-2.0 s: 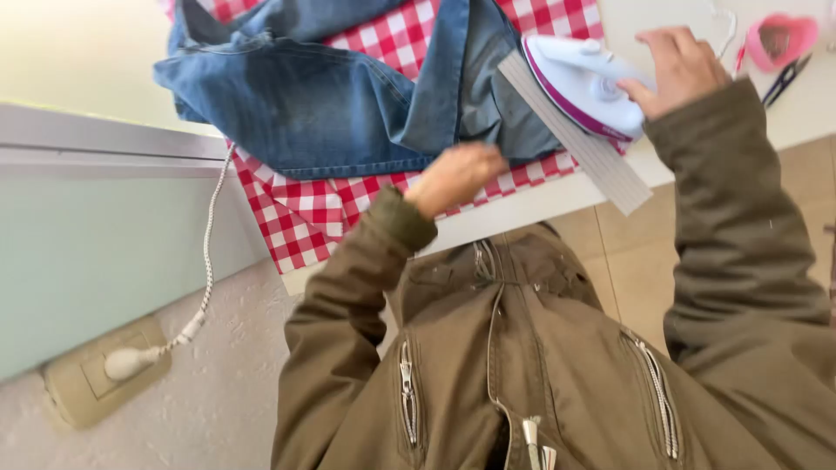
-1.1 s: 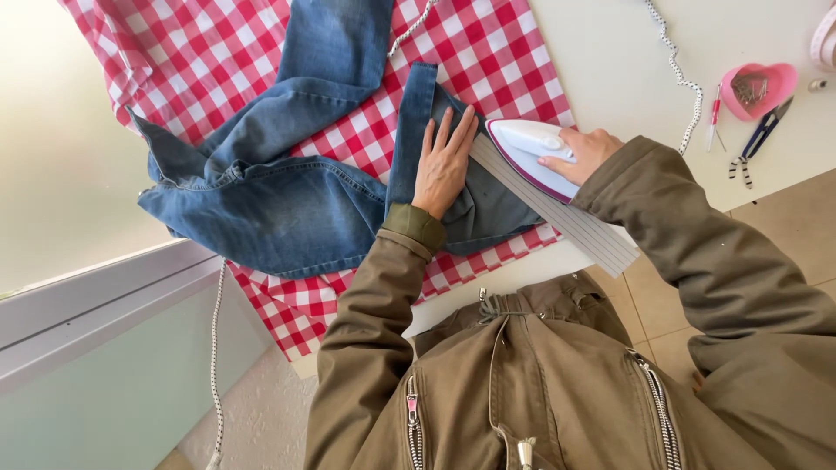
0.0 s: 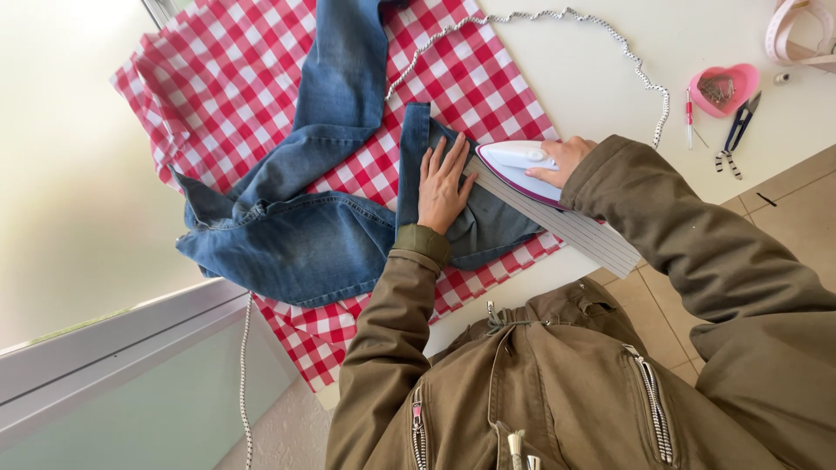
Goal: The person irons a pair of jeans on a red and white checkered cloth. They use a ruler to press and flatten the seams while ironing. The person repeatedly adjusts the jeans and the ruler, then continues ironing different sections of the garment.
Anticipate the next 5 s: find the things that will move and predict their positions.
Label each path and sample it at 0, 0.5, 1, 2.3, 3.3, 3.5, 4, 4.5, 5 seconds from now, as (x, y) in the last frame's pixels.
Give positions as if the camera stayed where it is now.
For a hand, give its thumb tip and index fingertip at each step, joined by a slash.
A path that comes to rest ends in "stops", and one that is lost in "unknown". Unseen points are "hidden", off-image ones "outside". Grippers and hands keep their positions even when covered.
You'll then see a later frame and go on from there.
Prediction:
right hand: (527, 172)/(544, 151) (512, 166)/(527, 143) (511, 167)/(527, 143) (512, 165)/(529, 139) (514, 171)/(530, 144) (513, 173)/(529, 145) (513, 171)/(531, 142) (513, 170)/(526, 147) (522, 162)/(532, 138)

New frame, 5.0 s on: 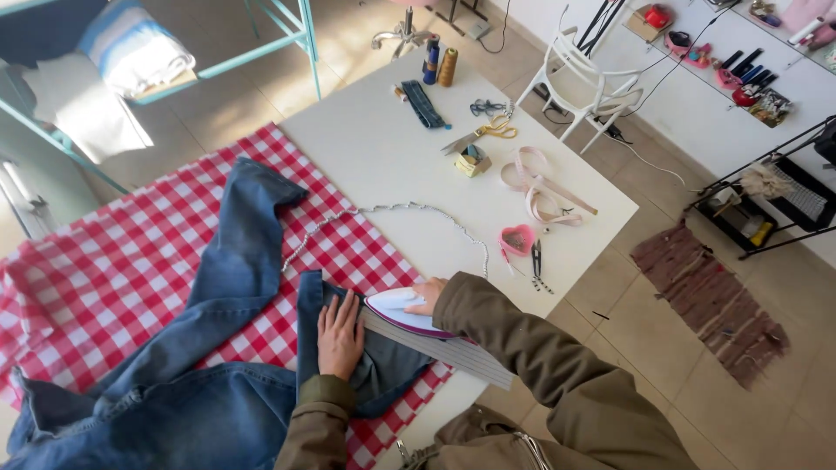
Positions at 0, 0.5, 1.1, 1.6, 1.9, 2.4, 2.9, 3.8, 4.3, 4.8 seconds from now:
white and purple iron: (408, 309) (402, 323) (403, 329) (405, 326) (406, 327) (407, 329) (405, 328) (403, 329) (416, 314) (437, 258)
left hand: (362, 320)/(355, 298) (356, 334)/(350, 309) (357, 339)/(351, 315) (360, 336)/(356, 311) (359, 336)/(355, 311) (360, 337)/(357, 313) (361, 339)/(356, 315) (360, 340)/(355, 315) (359, 342)/(354, 317) (358, 348)/(356, 317)
right hand: (406, 311)/(411, 293) (404, 326)/(411, 308) (405, 331)/(417, 314) (408, 329)/(423, 313) (408, 330)/(422, 315) (410, 332)/(424, 315) (406, 331)/(415, 315) (405, 332)/(419, 318) (416, 315)/(431, 298) (441, 243)/(448, 247)

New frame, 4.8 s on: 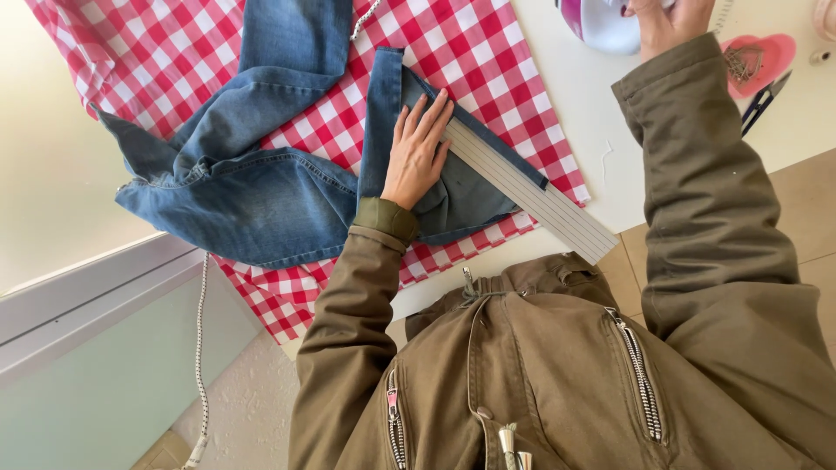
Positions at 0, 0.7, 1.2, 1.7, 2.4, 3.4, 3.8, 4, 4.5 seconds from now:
white and purple iron: (611, 18) (634, 33) (634, 47) stops
gray lined ruler: (528, 191) (528, 191) (530, 168) (523, 174) (635, 161) stops
blue denim jeans: (298, 175) (298, 175) (298, 175) (298, 175) (311, 188) (319, 181) (320, 175) (319, 182) (314, 181)
left hand: (447, 142)/(451, 102) (424, 91)/(443, 72) (419, 88)/(436, 50) (415, 171)/(395, 111) (393, 217)/(374, 170) (390, 140)/(383, 132) (392, 155)/(374, 109) (409, 151)/(414, 95) (402, 136)/(412, 93)
right hand: outside (635, 40)/(656, 20) (542, 221)/(572, 186) (558, 221)/(573, 183) (612, 217)/(634, 179) (538, 231)/(533, 224) (580, 202)/(594, 176) (609, 192)/(646, 141) (620, 187)/(653, 139)

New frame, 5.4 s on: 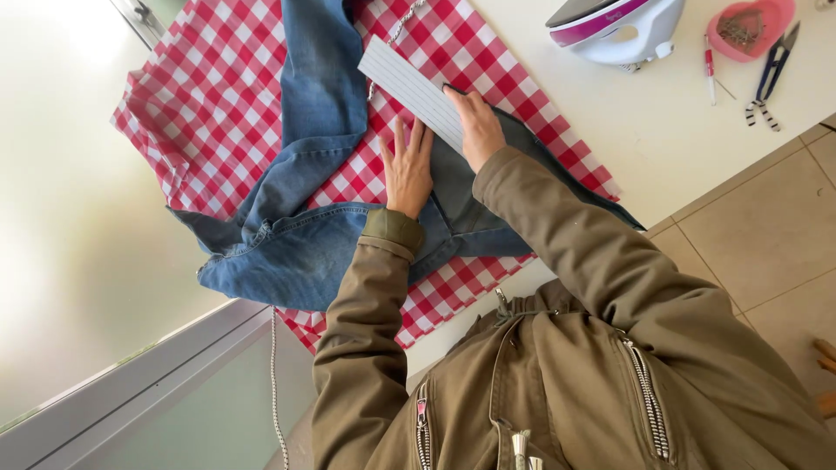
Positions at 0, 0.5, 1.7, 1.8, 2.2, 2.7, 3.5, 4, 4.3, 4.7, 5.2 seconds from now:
gray lined ruler: (440, 112) (473, 129) (466, 138) stops
left hand: (421, 162)/(430, 124) (421, 161)/(422, 123) (504, 153)/(527, 115) (504, 150)/(526, 119) (524, 139)/(522, 134) (518, 156)/(517, 148) (491, 169)/(503, 160) (487, 189)/(506, 161) (477, 162)/(500, 149) (486, 165)/(497, 156) (487, 168)/(500, 157)
right hand: (462, 120)/(448, 91) (483, 161)/(470, 125) (549, 211)/(545, 176) (554, 210)/(546, 178) (552, 169)/(552, 156) (546, 177)/(550, 167) (542, 193)/(537, 183) (544, 194)/(540, 186) stops

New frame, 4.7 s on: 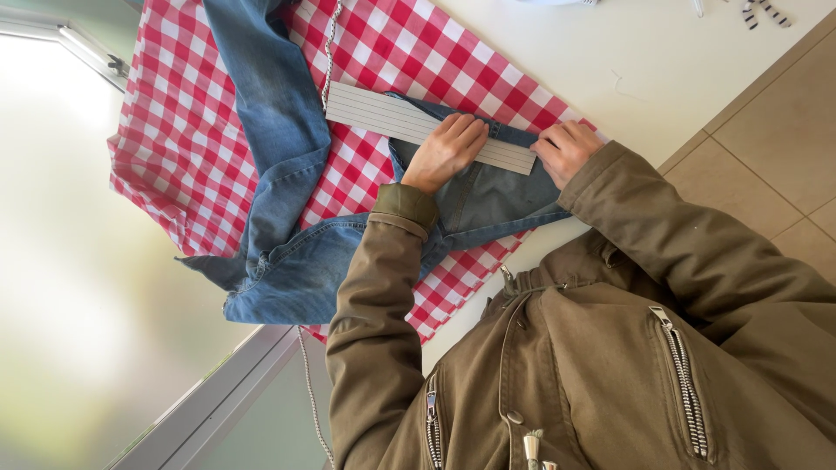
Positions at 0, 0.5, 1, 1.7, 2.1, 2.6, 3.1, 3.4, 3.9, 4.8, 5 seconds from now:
left hand: (472, 137)/(482, 125) (475, 140)/(485, 125) (484, 162)/(487, 124) (490, 156)/(506, 123) (489, 155)/(506, 124) (490, 154)/(495, 118) (484, 153)/(499, 121) (488, 154)/(498, 121) (464, 125)/(469, 105) (454, 139)/(465, 121) (440, 130)/(454, 104)
right hand: (543, 155)/(538, 148) (548, 156)/(541, 148) (549, 153)/(541, 146) (558, 150)/(548, 142) (558, 157)/(549, 144) (519, 166)/(511, 128) (527, 166)/(514, 138) (522, 169)/(513, 133) (505, 180)/(502, 139) (507, 150)/(493, 133) (506, 150)/(493, 133)

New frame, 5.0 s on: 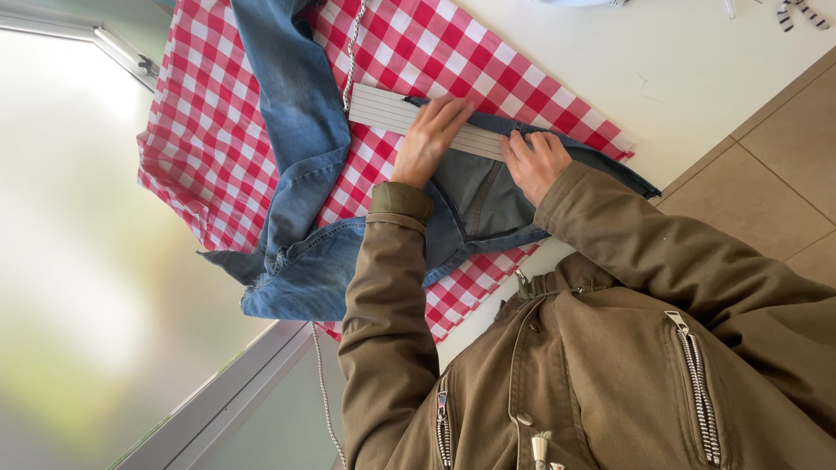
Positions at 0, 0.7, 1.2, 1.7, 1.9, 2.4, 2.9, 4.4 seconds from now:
left hand: (452, 131)/(467, 105) (442, 136)/(450, 117) (433, 122)/(441, 102) (428, 131)/(440, 107) (427, 132)/(445, 105) (425, 122)/(432, 105) (420, 124)/(430, 101) (472, 160)/(470, 114)

